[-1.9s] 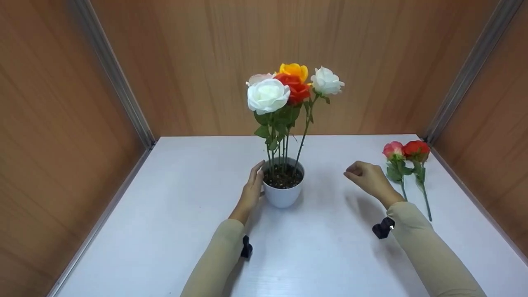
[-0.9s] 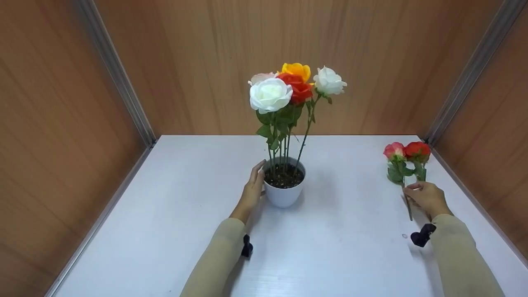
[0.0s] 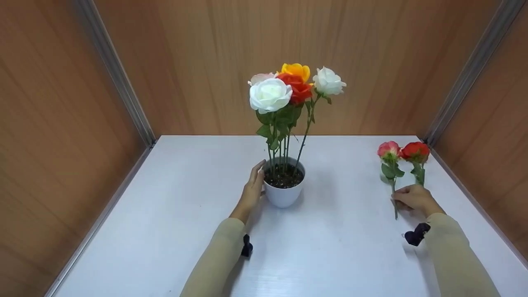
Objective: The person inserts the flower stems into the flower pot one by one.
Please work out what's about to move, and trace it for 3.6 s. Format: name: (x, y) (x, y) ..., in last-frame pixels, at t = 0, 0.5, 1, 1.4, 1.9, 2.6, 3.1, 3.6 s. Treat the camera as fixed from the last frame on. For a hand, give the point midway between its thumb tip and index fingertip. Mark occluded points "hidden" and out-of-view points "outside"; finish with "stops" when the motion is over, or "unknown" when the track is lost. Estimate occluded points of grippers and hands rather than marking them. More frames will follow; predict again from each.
coral pink rose with stem: (392, 172) (384, 167) (375, 160) (361, 152) (351, 144) (347, 128) (327, 126) (307, 129)
right hand: (389, 197) (378, 194) (364, 190) (348, 186) (331, 178) (316, 159) (295, 161) (285, 163)

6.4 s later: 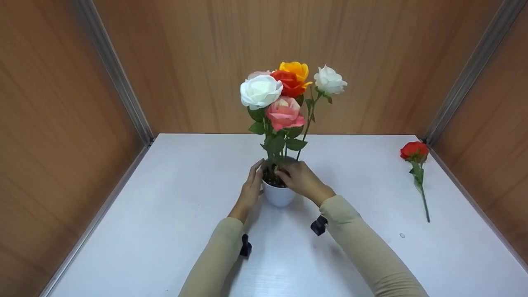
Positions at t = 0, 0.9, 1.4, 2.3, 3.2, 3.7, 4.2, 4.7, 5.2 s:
right hand: (270, 171) (272, 173) (273, 172) (298, 174) (360, 180) (394, 181) (415, 191) (419, 200) (409, 201)

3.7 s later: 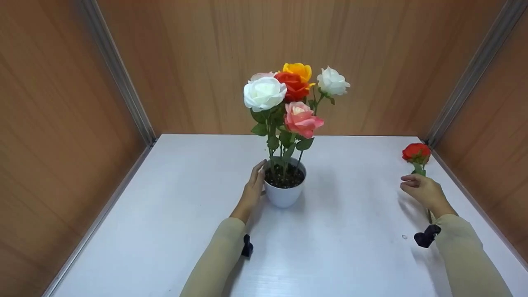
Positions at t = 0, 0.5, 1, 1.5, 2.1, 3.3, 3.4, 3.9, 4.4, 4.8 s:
red rose with stem: (420, 171) (420, 171) (419, 175) (419, 175) (414, 162) (372, 146) (370, 145) (361, 137) (356, 130) (336, 137)
right hand: (396, 182) (417, 193) (421, 201) (411, 203) (393, 190) (350, 175) (346, 174) (330, 166) (319, 157) (305, 160)

